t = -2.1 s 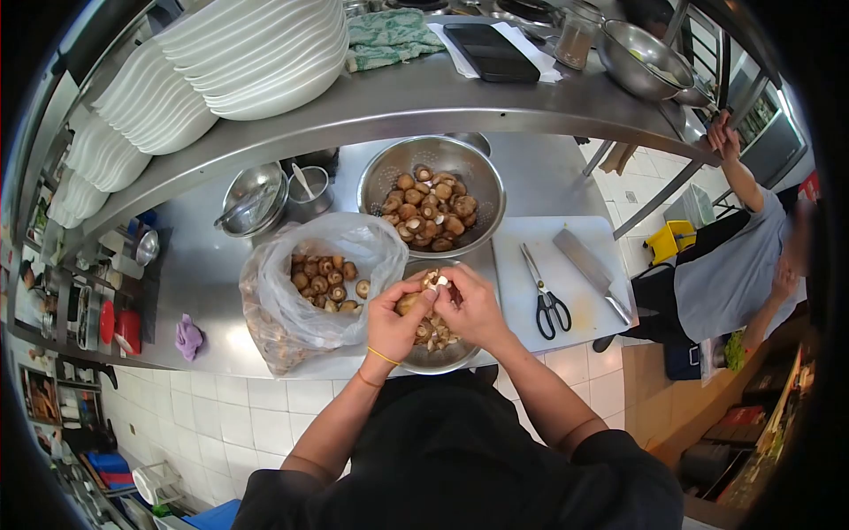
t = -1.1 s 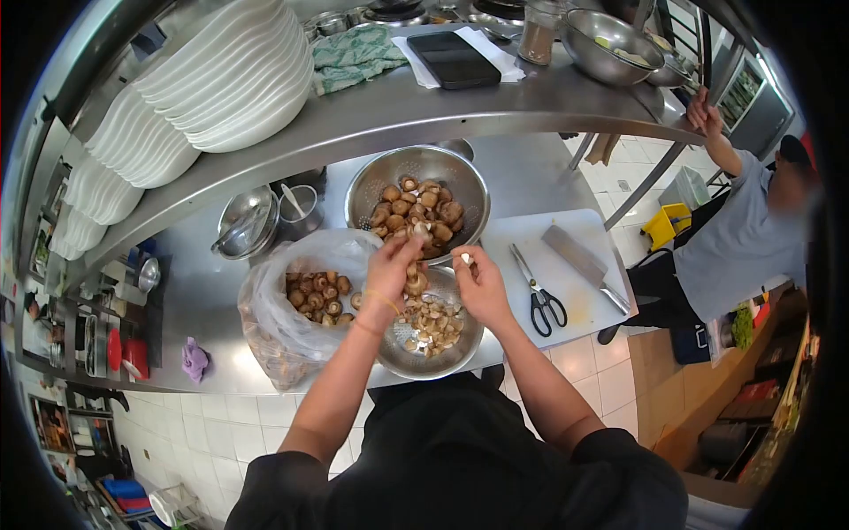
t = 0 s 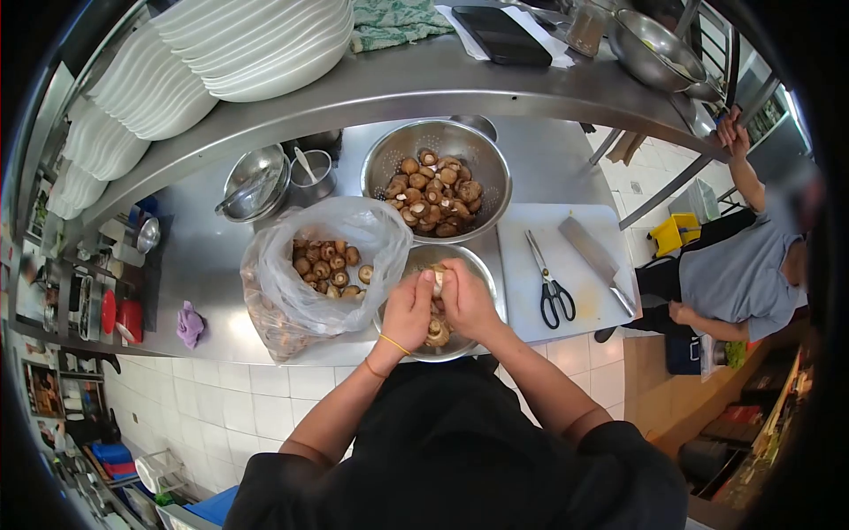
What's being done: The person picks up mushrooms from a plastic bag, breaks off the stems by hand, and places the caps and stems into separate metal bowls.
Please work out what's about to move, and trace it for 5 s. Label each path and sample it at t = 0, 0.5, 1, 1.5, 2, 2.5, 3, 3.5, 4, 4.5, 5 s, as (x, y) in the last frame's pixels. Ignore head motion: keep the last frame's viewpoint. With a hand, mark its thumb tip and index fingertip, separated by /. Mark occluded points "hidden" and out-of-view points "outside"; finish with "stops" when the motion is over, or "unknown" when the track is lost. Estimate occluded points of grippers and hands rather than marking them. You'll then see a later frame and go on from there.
brown shiitake mushroom: (435, 331) (427, 331) (411, 336) (425, 328) (446, 283) (440, 284) (422, 280) (451, 286) (459, 277) (466, 267) (474, 257)
left hand: (430, 270)/(440, 279) (419, 266)/(438, 282) (426, 281)/(435, 306) (441, 272)/(441, 293) (431, 223)/(443, 240) (437, 274)/(447, 284) (412, 269)/(418, 270) (465, 283)/(452, 266) (465, 274)/(459, 256) (453, 293)/(451, 274) (483, 275)/(489, 255)
right hand: (437, 276)/(441, 262) (442, 264)/(435, 261) (432, 296)/(447, 284) (452, 282)/(447, 264) (438, 293)/(450, 265) (444, 278)/(445, 265) (428, 267)/(426, 264) (467, 275)/(465, 273) (470, 265)/(470, 261) (465, 288)/(463, 276) (496, 265)/(495, 258)

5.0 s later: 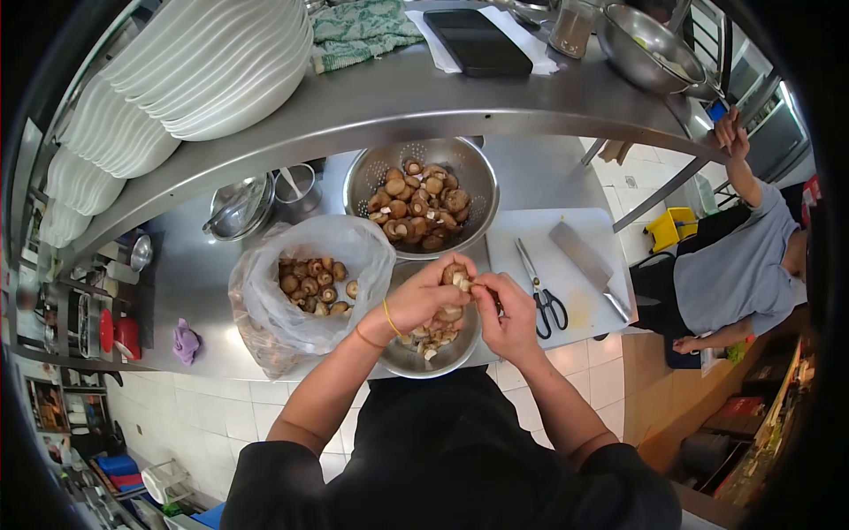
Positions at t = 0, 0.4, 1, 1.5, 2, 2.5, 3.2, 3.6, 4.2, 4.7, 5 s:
brown shiitake mushroom: (456, 278) (401, 219) hidden hidden hidden hidden hidden hidden hidden hidden hidden
tan shiitake mushroom: hidden hidden (438, 283) (418, 288) (408, 281) (420, 285) (411, 286) (415, 272) (403, 288) (405, 279) (418, 279)
left hand: (466, 296)/(472, 275) (421, 210)/(404, 197) (414, 266)/(424, 263) (407, 280)/(411, 278) (394, 279)/(396, 275) (404, 293)/(403, 277) (394, 285)/(396, 272) (396, 291)/(393, 275) (399, 288)/(407, 279) (389, 281)/(399, 266) (396, 286)/(397, 268)
right hand: (478, 287)/(477, 280) (464, 294)/(467, 282) (425, 294)/(435, 265) (412, 297)/(415, 277) (422, 278)/(419, 262) (412, 288)/(416, 274) (403, 290)/(403, 265) (418, 268)/(415, 255) (402, 290)/(405, 272) (411, 273)/(410, 257) (410, 279)/(413, 263)

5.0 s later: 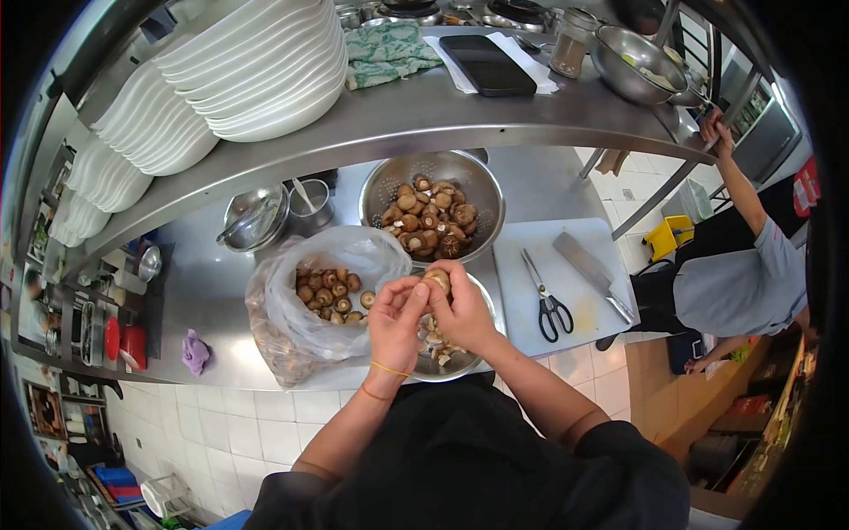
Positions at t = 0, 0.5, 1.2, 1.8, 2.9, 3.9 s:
left hand: (417, 287)/(417, 271) (424, 280)/(427, 270) (428, 279)/(432, 267) (429, 281)/(430, 272) (368, 258)/(362, 262) (418, 311)/(419, 304)
right hand: (430, 281)/(432, 266) (430, 283)/(432, 265) (436, 282)/(436, 264) (441, 284)/(443, 257) (449, 340)/(452, 321) (415, 334)/(427, 305)

